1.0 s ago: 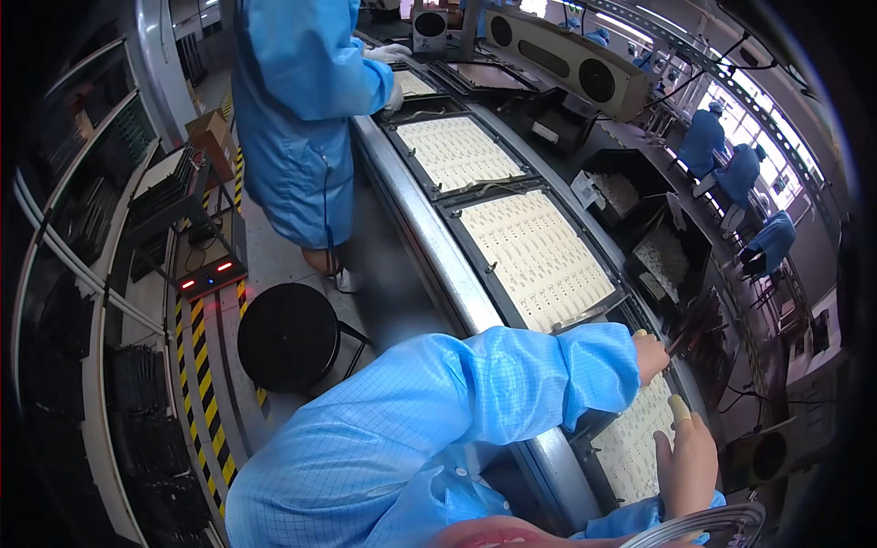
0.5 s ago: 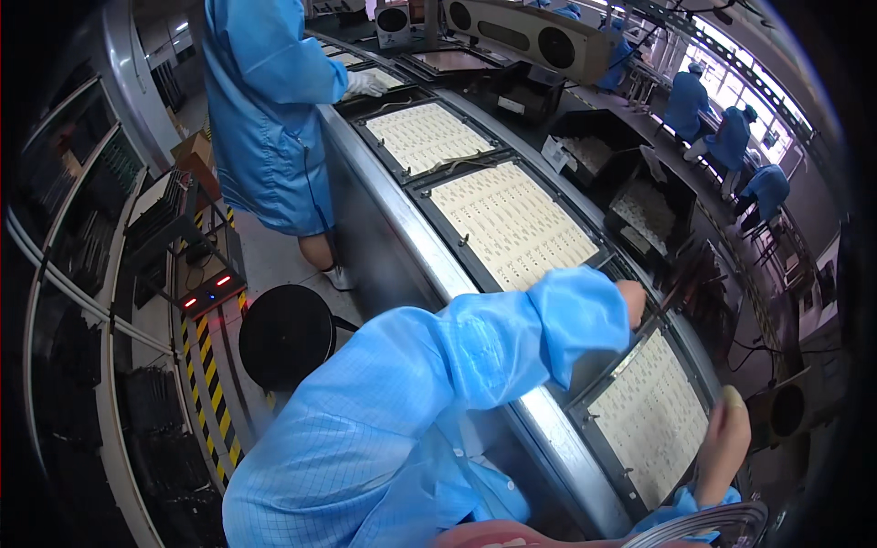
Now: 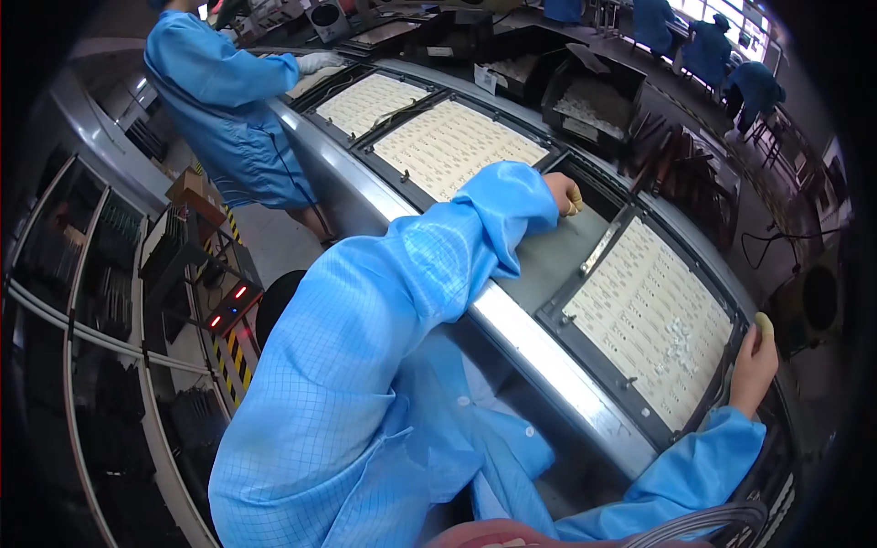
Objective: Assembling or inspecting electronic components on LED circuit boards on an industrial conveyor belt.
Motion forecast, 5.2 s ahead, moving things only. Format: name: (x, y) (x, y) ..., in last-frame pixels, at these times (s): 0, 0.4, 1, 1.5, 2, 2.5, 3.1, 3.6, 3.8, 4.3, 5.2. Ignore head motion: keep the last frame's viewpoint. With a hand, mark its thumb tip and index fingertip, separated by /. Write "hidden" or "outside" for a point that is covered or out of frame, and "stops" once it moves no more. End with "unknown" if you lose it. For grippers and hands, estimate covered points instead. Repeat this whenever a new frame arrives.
small white connector: hidden hidden hidden hidden hidden hidden hidden hidden (726, 333) (715, 327) (713, 318)
left hand: (571, 213)/(576, 210) (556, 206)/(558, 202) (648, 232)/(654, 228) (647, 248)/(653, 243) (649, 249)/(655, 244) (651, 247)/(654, 245) (665, 318)/(680, 314) (664, 321)/(670, 319) (666, 317)/(674, 314) (679, 291)/(682, 288) (654, 253)/(659, 246)
right hand: (755, 327)/(760, 317) (742, 353)/(743, 368) (730, 346)/(722, 371) (740, 354)/(735, 368) (749, 356)/(745, 369) (722, 344)/(727, 330) (683, 339)/(688, 337) (711, 336)/(714, 329) (718, 336)/(721, 326) (709, 330)/(712, 321) (709, 340)/(707, 321)

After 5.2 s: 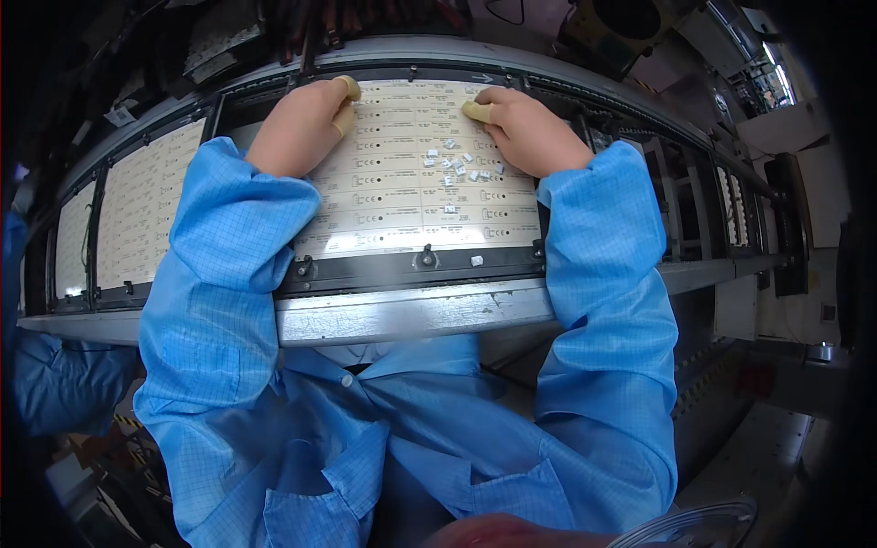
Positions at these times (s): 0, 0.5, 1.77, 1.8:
small white connector: (466, 108) (483, 110) stops
left hand: (347, 109)/(350, 96) (354, 113)/(354, 103) (429, 167)/(435, 152) (429, 167)/(435, 152)
right hand: (490, 124)/(472, 109) (515, 122)/(499, 96) (504, 134)/(501, 118) (504, 133)/(501, 118)

